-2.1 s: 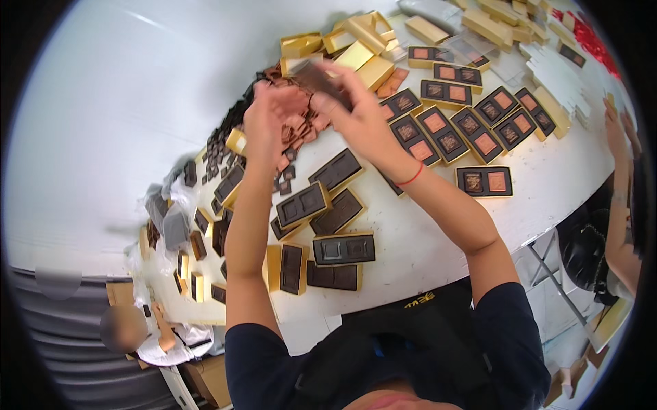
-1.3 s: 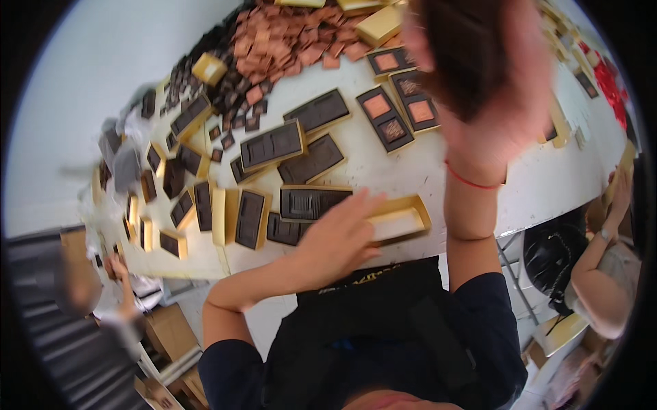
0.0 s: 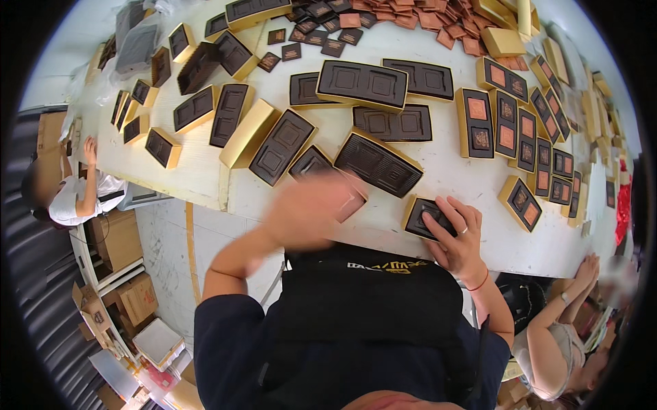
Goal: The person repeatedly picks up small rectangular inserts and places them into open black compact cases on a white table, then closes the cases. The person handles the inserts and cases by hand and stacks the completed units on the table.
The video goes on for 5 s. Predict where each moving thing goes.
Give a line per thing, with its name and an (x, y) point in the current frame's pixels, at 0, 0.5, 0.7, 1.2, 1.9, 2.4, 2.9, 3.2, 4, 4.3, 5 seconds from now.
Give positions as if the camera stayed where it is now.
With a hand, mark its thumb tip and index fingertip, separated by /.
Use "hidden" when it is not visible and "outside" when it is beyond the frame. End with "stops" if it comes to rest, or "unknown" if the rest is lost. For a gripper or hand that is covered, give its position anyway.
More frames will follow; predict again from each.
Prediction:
dark brown plastic insert tray: (431, 220) (393, 174) (398, 167) stops
gold box base: (428, 219) (393, 174) (398, 167) stops
dark brown plastic insert tray: hidden hidden (200, 58) (187, 61) (523, 123) (537, 145) (463, 228) (459, 226) (438, 237) (431, 235) hidden
gold box base: hidden hidden hidden hidden outside (477, 45) (432, 233) (441, 219) (445, 239) (437, 237) hidden
gold box with dark insert: (326, 181) (311, 181) stops
left hand: (345, 206)/(355, 191) (210, 53)/(196, 49) (203, 70)/(194, 71) (196, 63)/(186, 65) outside (430, 60)/(446, 43) (389, 233)/(408, 194) (398, 226)/(417, 183) (400, 235)/(437, 212) (399, 234)/(435, 214) (215, 127)/(188, 106)
right hand: (428, 240)/(426, 218) (405, 190)/(411, 167) (429, 183)/(432, 168) (485, 164)/(486, 151) (517, 137)/(529, 109) (529, 168)/(562, 141) (453, 250)/(461, 224) (455, 245)/(455, 230) (421, 254)/(437, 233) (416, 252)/(426, 226) (454, 216)/(458, 201)

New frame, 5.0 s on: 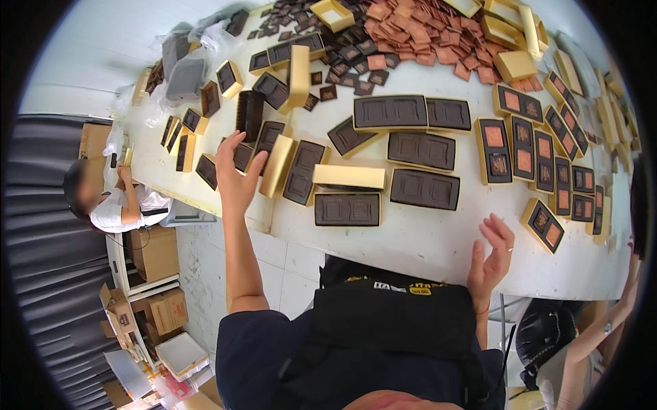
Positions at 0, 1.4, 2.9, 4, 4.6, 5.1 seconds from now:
dark brown plastic insert tray: hidden (252, 112) (504, 159) (449, 251) (426, 251) (315, 166)
gold box base: (333, 14) (333, 14) (365, 2) (423, 251) (422, 253) (317, 168)
left hand: (265, 155)/(241, 134) (251, 103)/(239, 108) (381, 16)/(359, 1) (417, 264)/(434, 220) (422, 268)/(436, 219) (315, 198)/(296, 166)
right hand: (478, 241)/(482, 226) (456, 236)/(457, 231) (507, 197)/(525, 167) (459, 269)/(452, 251) (413, 269)/(411, 236) (491, 244)/(498, 225)

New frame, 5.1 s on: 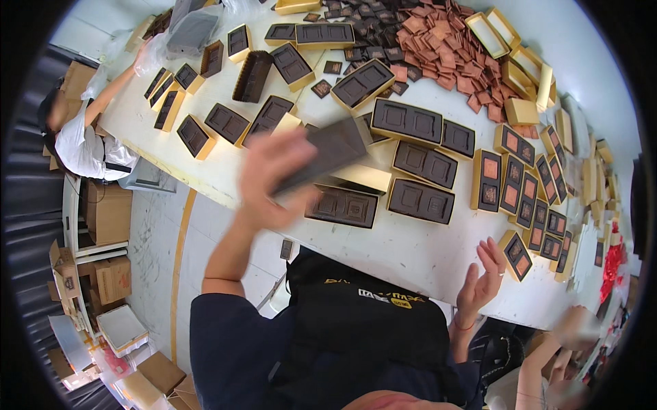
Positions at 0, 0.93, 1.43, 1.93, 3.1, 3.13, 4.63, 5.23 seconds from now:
dark brown plastic insert tray: (320, 154) (290, 62) (290, 62) (290, 62) (290, 62) (290, 62) hidden hidden
gold box base: (324, 157) (291, 65) (291, 65) (291, 65) (291, 65) (291, 65) hidden hidden
dark brown plastic insert tray: hidden (216, 81) (217, 36) (433, 78) (311, 110) (310, 112) hidden (316, 81)
gold box base: (297, 5) (297, 5) (297, 5) (297, 5) (295, 107) (294, 109) hidden (316, 84)
dark brown plastic insert tray: hidden hidden hidden hidden hidden hidden (456, 31) (509, 110)
left hand: (315, 187)/(311, 149) (224, 67)/(212, 64) (226, 43)/(215, 51) (393, 35)/(398, 42) (308, 141)/(293, 76) (306, 141)/(291, 77) (424, 80)/(413, 70) (385, 66)/(393, 39)
right hand: (469, 264)/(478, 247) (448, 256)/(448, 248) (449, 246)/(450, 239) (426, 93)/(442, 49) (292, 140)/(275, 94) (291, 143)/(274, 95) (447, 65)/(485, 22) (525, 119)/(502, 108)

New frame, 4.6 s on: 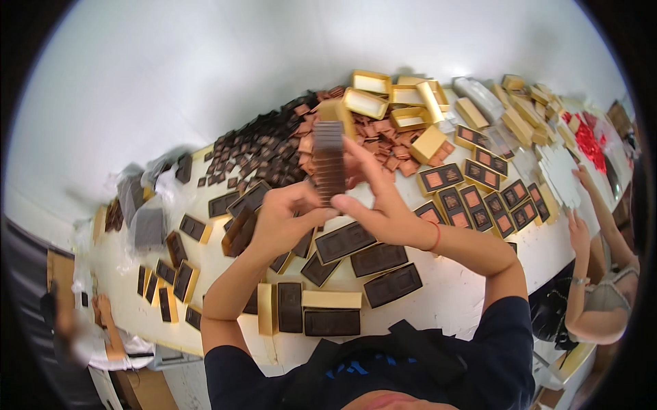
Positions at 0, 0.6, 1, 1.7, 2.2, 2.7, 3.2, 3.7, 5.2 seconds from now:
dark brown plastic insert tray: (328, 162) (409, 175) (399, 241) (379, 341) (369, 350) (359, 305) hidden hidden hidden
gold box base: hidden (299, 184) (341, 301) (387, 346) (382, 352) (374, 300) (280, 204) (290, 203) (290, 203)
dark brown plastic insert tray: hidden hidden (214, 267) (214, 267) (214, 267) (214, 267) (243, 250) (511, 161) (412, 331)
gold box base: (365, 102) (365, 102) (365, 102) (365, 102) (365, 102) (365, 102) (365, 102) (365, 102) (410, 333)
left hand: (332, 216)/(321, 213) (306, 197)/(299, 169) (346, 263)/(352, 252) (371, 295)/(397, 312) (365, 312)/(383, 319) (268, 273)/(263, 266) (243, 264)/(238, 264) (338, 97)/(325, 92) (411, 348)/(408, 312)
right hand: (336, 205)/(343, 138) (425, 169)/(403, 177) (409, 261)/(395, 228) (393, 357)/(372, 333) (395, 362)/(370, 352) (383, 319)/(352, 308) (313, 280)/(289, 224) (521, 167)/(527, 135) (415, 342)/(407, 331)

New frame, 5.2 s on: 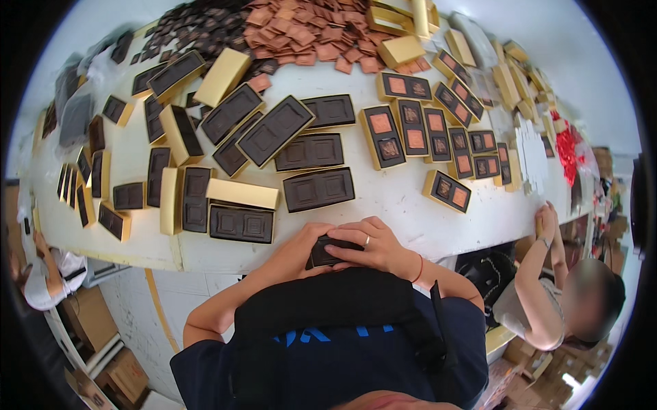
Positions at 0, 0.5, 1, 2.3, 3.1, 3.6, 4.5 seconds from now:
dark brown plastic insert tray: (319, 190) (319, 190) (319, 190) (317, 185) (235, 158) hidden hidden
gold box base: (319, 190) (319, 190) (319, 190) (317, 185) (235, 158) hidden hidden
gold box base: (223, 77) (223, 77) (223, 77) (223, 77) (223, 77) (190, 64) (190, 65)
dark brown plastic insert tray: (335, 250) (327, 252) (336, 247) (345, 238) (345, 238) (337, 223) (312, 196)
gold box base: (333, 252) (326, 254) (336, 248) (345, 236) (345, 236) (336, 222) (312, 196)
gold box with dark insert: (326, 111) (326, 111) (326, 111) (326, 111) (326, 111) (326, 111) (297, 101)
gold box with dark insert: (309, 152) (309, 152) (309, 152) (309, 152) (227, 130) hidden hidden
gold box with dark insert: (275, 131) (275, 131) (275, 131) (275, 131) (200, 120) (140, 102) (138, 108)
gold box with dark insert: (242, 194) (242, 194) (242, 194) (242, 194) (180, 183) (130, 175) (131, 175)
gold box with dark insert: (241, 224) (241, 224) (241, 224) (241, 224) (192, 208) (173, 204) (144, 197)
gold box with dark insert: (197, 199) (197, 199) (197, 199) (197, 199) (197, 199) (116, 215) (120, 214)
gold box with dark insert: (170, 201) (170, 201) (170, 201) (170, 201) (170, 201) (101, 222) (105, 221)
gold box with dark insert: (235, 149) (235, 149) (235, 149) (235, 149) (170, 138) hidden hidden
gold box with dark insert: (158, 175) (158, 175) (158, 175) (158, 175) (158, 175) (97, 182) (98, 184)
gold box with two wrapped squares: (383, 137) (383, 137) (383, 137) (381, 131) (383, 117) stops
left hand: (331, 271)/(333, 226) (325, 267)/(329, 224) (328, 266)/(338, 230) (356, 256)/(368, 190) (292, 155)/(281, 121) (209, 120)/(202, 99) (284, 130)/(280, 103)
right hand: (337, 264)/(330, 250) (330, 260)/(318, 248) (362, 264)/(349, 240) (359, 143)/(373, 105) (355, 176)/(356, 126) (340, 238)/(333, 203) (284, 70)/(283, 63)

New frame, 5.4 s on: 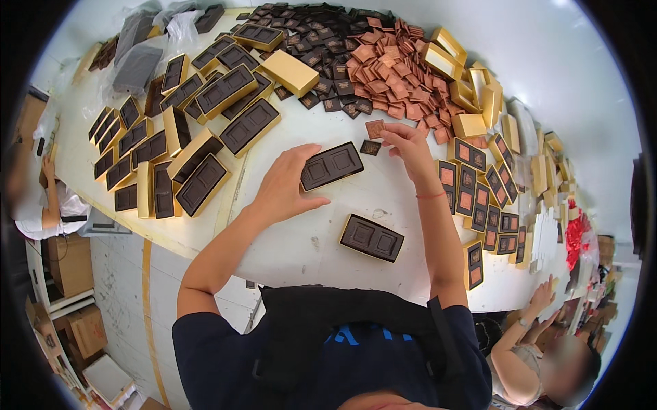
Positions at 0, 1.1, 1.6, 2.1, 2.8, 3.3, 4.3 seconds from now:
dark brown plastic insert tray: (372, 238) (372, 238) (372, 238) (372, 238) (372, 238) (397, 251) (344, 183)
gold box base: (371, 237) (371, 237) (371, 237) (371, 237) (371, 237) (394, 250) (344, 184)
gold box with dark insert: (332, 166) (336, 170) (333, 171) (333, 170) (335, 170) (335, 216) (335, 216)
orange wrapped square: (375, 129) (322, 173) (320, 173) (321, 173) (321, 170) (322, 221) (322, 221)
dark brown wrapped square: (370, 148) (375, 162) (346, 166) (349, 155) (345, 170) (349, 213) (349, 213)
left hand: (321, 191)/(320, 148) (309, 192)/(323, 174) (308, 195)/(323, 166) (308, 195)/(323, 164) (306, 190)/(324, 171) (285, 202)/(291, 172) (318, 209)/(326, 178)
right hand: (381, 134)/(376, 126) (375, 173)/(380, 157) (367, 175)/(353, 164) (356, 168)/(354, 155) (368, 197)/(348, 173) (401, 269)/(400, 232) (356, 153)/(355, 141)

